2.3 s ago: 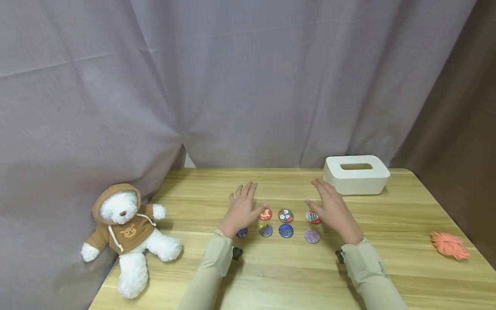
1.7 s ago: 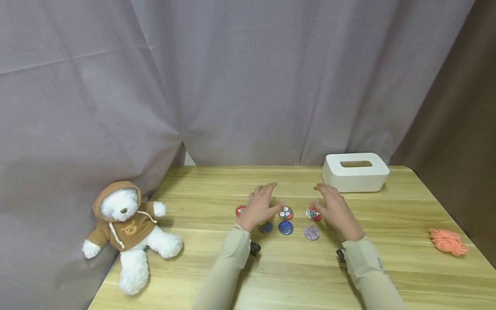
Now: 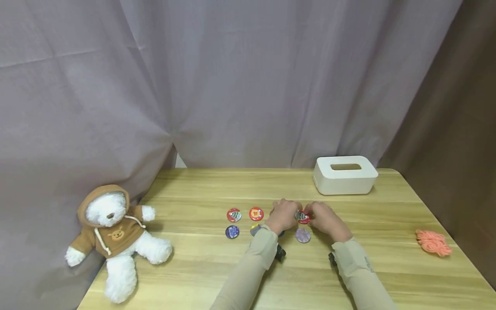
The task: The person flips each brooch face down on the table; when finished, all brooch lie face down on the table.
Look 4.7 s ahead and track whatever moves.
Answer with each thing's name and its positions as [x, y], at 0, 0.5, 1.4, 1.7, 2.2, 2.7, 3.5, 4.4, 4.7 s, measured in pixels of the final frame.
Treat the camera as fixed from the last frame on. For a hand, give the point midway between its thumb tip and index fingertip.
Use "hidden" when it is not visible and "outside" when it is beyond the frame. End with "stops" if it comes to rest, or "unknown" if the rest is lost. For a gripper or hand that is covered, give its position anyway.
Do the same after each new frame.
left hand: [306, 217] [306, 218] [302, 213] [302, 212] [304, 215] [305, 215] [305, 216] [301, 205] [291, 206]
right hand: [315, 219] [314, 219] [314, 214] [314, 213] [314, 215] [313, 216] [311, 218] [306, 206] [297, 206]

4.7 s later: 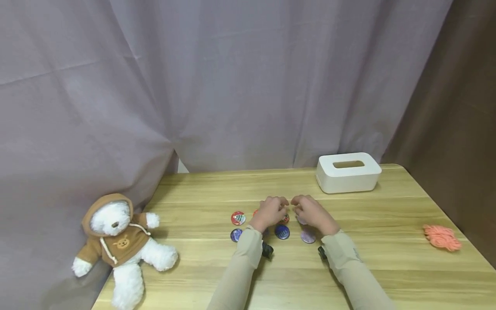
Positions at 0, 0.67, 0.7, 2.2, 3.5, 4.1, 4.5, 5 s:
left hand: [295, 207] [285, 216] [285, 216] [284, 213] [285, 213] [285, 216] [285, 214] [279, 204]
right hand: [301, 206] [295, 215] [295, 215] [295, 213] [294, 213] [293, 216] [294, 212] [287, 208]

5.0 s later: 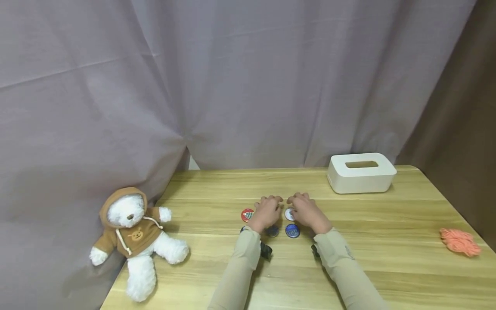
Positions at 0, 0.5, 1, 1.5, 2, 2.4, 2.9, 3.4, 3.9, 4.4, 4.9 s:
left hand: [289, 203] [276, 207] [275, 215] [274, 216] [273, 216] [275, 214] [276, 208] [276, 209] [277, 213] stops
right hand: [297, 207] [285, 210] [283, 214] [283, 215] [283, 216] [284, 213] [285, 211] [285, 210] [283, 211] stops

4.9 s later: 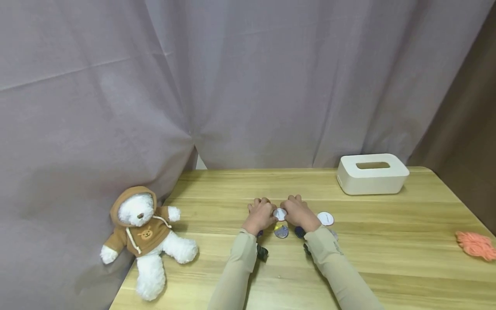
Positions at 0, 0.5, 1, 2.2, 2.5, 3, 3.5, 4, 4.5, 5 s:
left hand: [284, 216] [280, 209] [268, 208] [263, 216] [262, 212] [261, 214] [262, 215] [261, 215] [259, 219] [260, 213]
right hand: [291, 215] [284, 210] [275, 212] [271, 216] stops

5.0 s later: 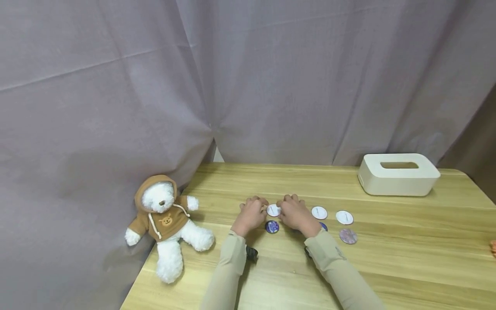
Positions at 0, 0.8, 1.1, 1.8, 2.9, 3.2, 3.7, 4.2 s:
left hand: [276, 208] [272, 221] [272, 226] [274, 229] [275, 225] stops
right hand: [287, 211] [287, 224] [287, 229] [286, 229] [284, 227] [285, 226] [285, 223] [285, 221]

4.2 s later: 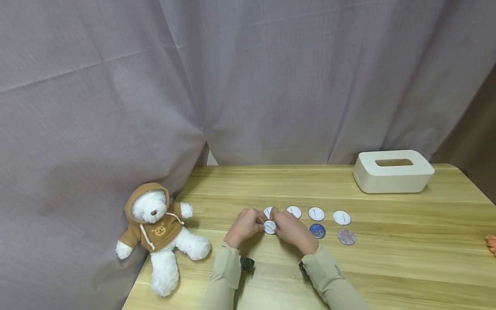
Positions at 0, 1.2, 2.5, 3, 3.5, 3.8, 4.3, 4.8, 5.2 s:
left hand: [274, 225] [276, 229] [278, 227] [283, 222] [288, 220] [296, 223] [300, 230] stops
right hand: [282, 224] [283, 227] [282, 229] [286, 224] [300, 218] [306, 220] [310, 229] [309, 233] [311, 235]

